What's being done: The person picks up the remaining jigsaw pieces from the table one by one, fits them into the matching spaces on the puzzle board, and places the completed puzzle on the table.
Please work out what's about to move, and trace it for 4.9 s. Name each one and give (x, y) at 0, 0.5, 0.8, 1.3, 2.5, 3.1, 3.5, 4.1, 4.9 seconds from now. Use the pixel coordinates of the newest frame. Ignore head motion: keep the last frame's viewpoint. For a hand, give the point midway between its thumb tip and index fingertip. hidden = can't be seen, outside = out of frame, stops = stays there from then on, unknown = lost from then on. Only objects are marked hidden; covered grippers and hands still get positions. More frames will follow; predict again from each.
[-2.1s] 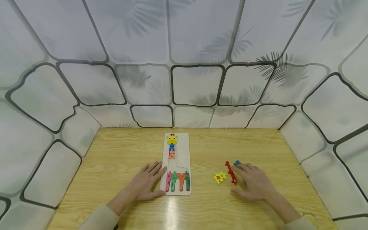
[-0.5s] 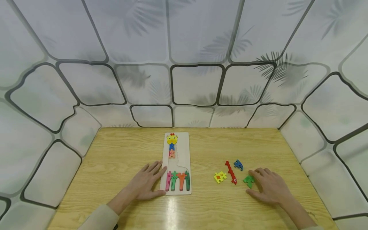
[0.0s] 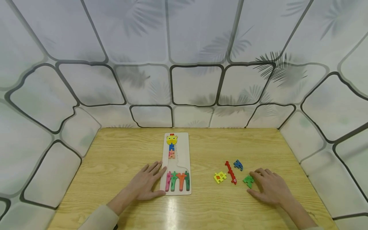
green jigsaw piece: (248, 181) (248, 181) (248, 181) (249, 181) (246, 179) (240, 177) (235, 176) (229, 175) (221, 177)
right hand: (248, 182) (248, 182) (249, 182) (249, 182) (247, 179) (242, 177) (236, 176) (230, 176) (221, 177)

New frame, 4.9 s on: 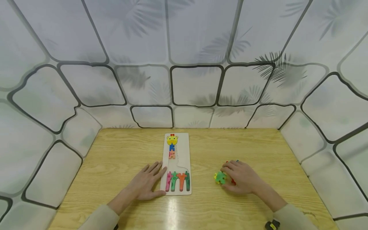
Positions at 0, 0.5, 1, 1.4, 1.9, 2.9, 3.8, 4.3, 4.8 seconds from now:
green jigsaw piece: (221, 178) (216, 176) (212, 175) (208, 174) (204, 173) (195, 170) (186, 168) (182, 166) (179, 166)
right hand: (221, 178) (217, 176) (212, 174) (208, 173) (204, 172) (195, 169) (187, 167) (183, 166) (180, 165)

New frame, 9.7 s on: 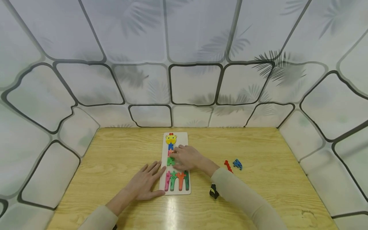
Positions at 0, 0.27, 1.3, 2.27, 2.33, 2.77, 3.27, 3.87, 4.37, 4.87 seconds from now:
right hand: (171, 161) (171, 161) (179, 163) (191, 163) (192, 163) (197, 163) (203, 165) (210, 166) (215, 168) (219, 171)

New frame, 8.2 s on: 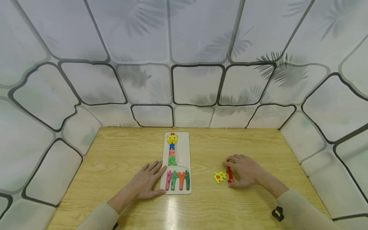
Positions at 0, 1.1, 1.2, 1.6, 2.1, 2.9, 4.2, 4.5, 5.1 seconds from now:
long red jigsaw piece: (229, 172) (220, 171) (219, 171) (215, 170) (210, 169) (202, 167) (188, 162) (186, 161) (183, 159)
right hand: (225, 174) (216, 173) (215, 173) (211, 172) (206, 171) (198, 169) (184, 164) (182, 163) (179, 161)

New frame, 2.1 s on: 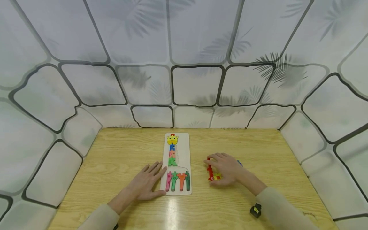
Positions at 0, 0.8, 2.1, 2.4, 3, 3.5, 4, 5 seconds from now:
long red jigsaw piece: (210, 170) (202, 168) (188, 163) (186, 162) (183, 160) (181, 159) (180, 159) (177, 156)
right hand: (206, 171) (198, 169) (184, 164) (182, 164) (179, 162) (177, 162) (176, 160) (174, 157)

